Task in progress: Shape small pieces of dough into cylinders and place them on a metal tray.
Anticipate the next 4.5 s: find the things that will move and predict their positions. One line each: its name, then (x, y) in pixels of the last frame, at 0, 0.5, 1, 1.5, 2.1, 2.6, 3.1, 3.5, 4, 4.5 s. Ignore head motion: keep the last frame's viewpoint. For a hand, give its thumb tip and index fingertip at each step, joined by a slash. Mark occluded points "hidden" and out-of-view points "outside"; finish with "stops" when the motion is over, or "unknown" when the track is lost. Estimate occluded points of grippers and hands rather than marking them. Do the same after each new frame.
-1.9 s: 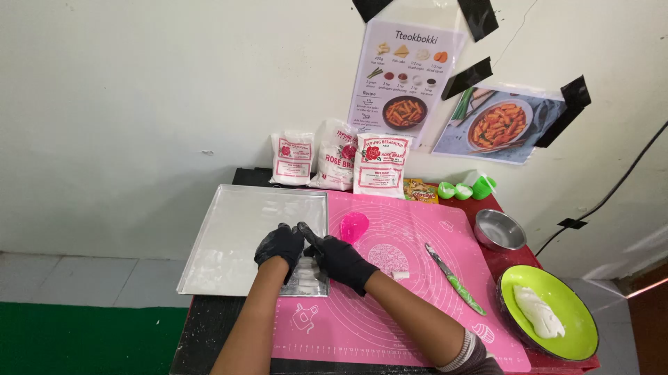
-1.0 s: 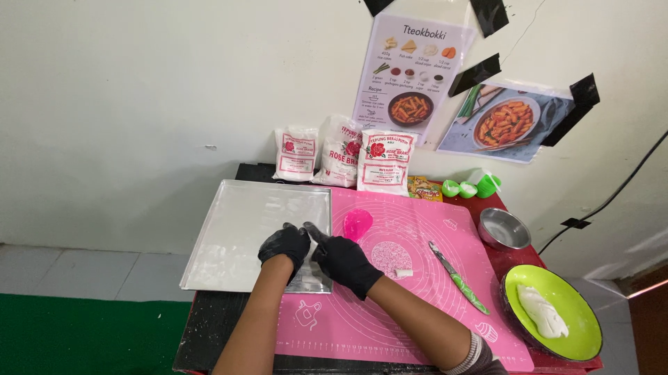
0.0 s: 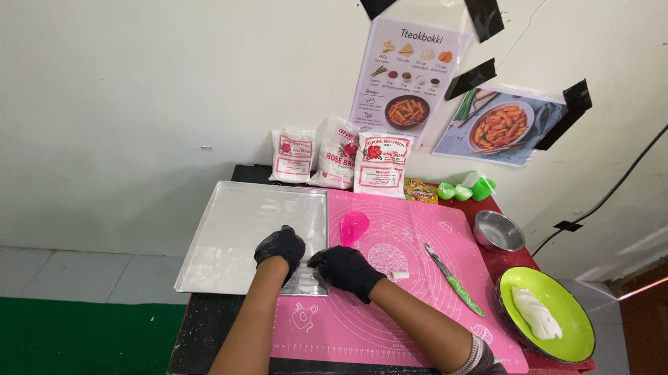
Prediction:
left hand: (296, 234)/(284, 230) (295, 238)/(283, 230) (296, 240)/(284, 232) (295, 239)/(282, 233) (291, 237)/(277, 233) (284, 232)/(270, 223) (319, 221)/(313, 223) (324, 222)/(318, 235) (318, 226)/(316, 226) (320, 225)/(316, 228)
right hand: (315, 270)/(323, 267) (324, 270)/(331, 263) (321, 267)/(329, 261) (319, 272)/(325, 264) (319, 269)/(326, 259) (325, 252)/(321, 248) (406, 251)/(400, 243) (394, 293)/(394, 250) (394, 271)/(396, 251) (397, 277)/(396, 256)

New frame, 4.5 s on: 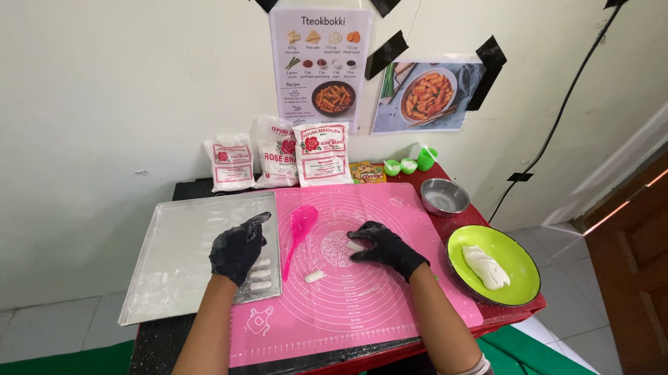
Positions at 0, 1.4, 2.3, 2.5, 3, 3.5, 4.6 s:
small white dough piece: (355, 246) (348, 240) (344, 242) (343, 246) (350, 249) (351, 251) (338, 239)
right hand: (351, 260)/(349, 239) (343, 241)/(343, 237) (356, 238)/(341, 240) (354, 239)/(341, 241) (356, 239)/(345, 240) (358, 251)/(346, 243) (354, 242)/(341, 228)

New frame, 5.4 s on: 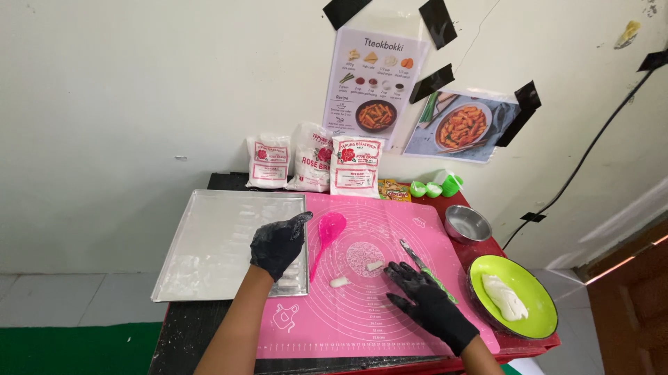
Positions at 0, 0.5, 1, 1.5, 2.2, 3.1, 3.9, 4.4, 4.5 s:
small white dough piece: (375, 266) (377, 268) (378, 271) (380, 274) hidden (384, 279) stops
right hand: (388, 298)/(386, 271) (344, 265)/(351, 239) (369, 304)/(368, 268) (382, 321)/(383, 276) (359, 290)/(360, 259) (394, 295)/(398, 266) (385, 296)/(395, 263) (379, 288)/(398, 253) (375, 287)/(389, 256)

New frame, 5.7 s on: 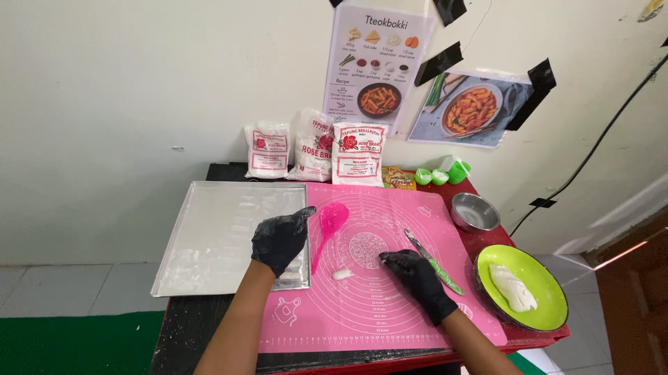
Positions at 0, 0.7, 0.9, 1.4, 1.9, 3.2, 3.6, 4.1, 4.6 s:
small white dough piece: (383, 260) (325, 241) (300, 238) (294, 240) hidden (294, 245) stops
left hand: (295, 226)/(312, 210) (281, 207)/(285, 201) (273, 202)/(276, 202) (272, 202)/(276, 199) (274, 204)/(276, 199) (289, 221)/(288, 210) (293, 224)/(286, 208) (294, 222)/(284, 218) (295, 221)/(290, 212)
right hand: (388, 265)/(380, 259) (324, 259)/(324, 237) (299, 234)/(297, 228) (293, 233)/(291, 228) (286, 244)/(288, 240) (313, 237)/(305, 230) (338, 243)/(329, 236) (334, 285)/(332, 265) (343, 259)/(341, 252)

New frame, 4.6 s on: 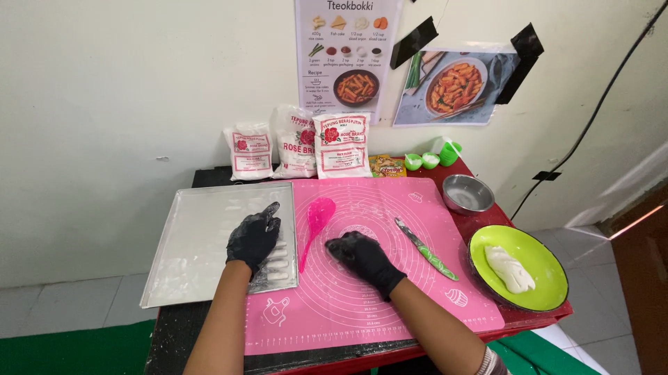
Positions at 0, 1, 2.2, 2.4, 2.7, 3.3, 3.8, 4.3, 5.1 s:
small white dough piece: (333, 261) (340, 245) (370, 238) stops
right hand: (330, 254)/(329, 247) (334, 250)/(335, 238) (367, 237)/(357, 232) (376, 228)/(361, 228) (374, 227)/(361, 224) (357, 230)/(360, 234) (363, 237)/(354, 236) (362, 240)/(358, 236) (351, 207)/(354, 179)

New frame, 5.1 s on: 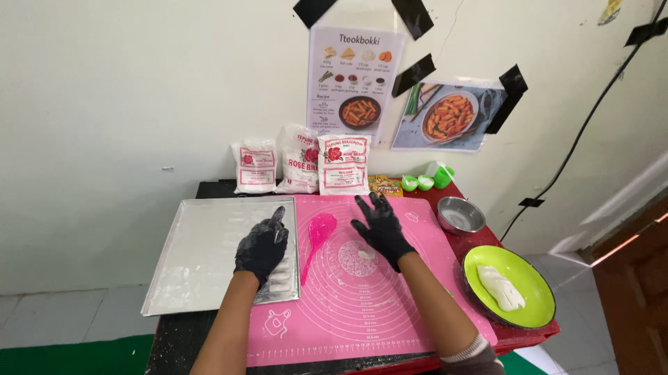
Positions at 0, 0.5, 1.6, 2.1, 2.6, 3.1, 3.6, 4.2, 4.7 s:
small white dough piece: (364, 255) (364, 255) (364, 255) (365, 254) (366, 264) (368, 278) stops
left hand: (289, 228)/(283, 223) (289, 227)/(283, 216) (289, 227)/(283, 218) (290, 226)/(283, 217) (285, 229)/(284, 207) (288, 232)/(287, 208) (289, 229)/(287, 205) (296, 222)/(282, 208) (290, 230)/(284, 201)
right hand: (352, 222)/(355, 195) (338, 227)/(338, 201) (357, 220)/(361, 194) (357, 229)/(357, 201) (356, 278)/(364, 245) (385, 274)/(382, 256) (351, 273)/(358, 244) (348, 266)/(351, 239) (382, 358)/(381, 316)

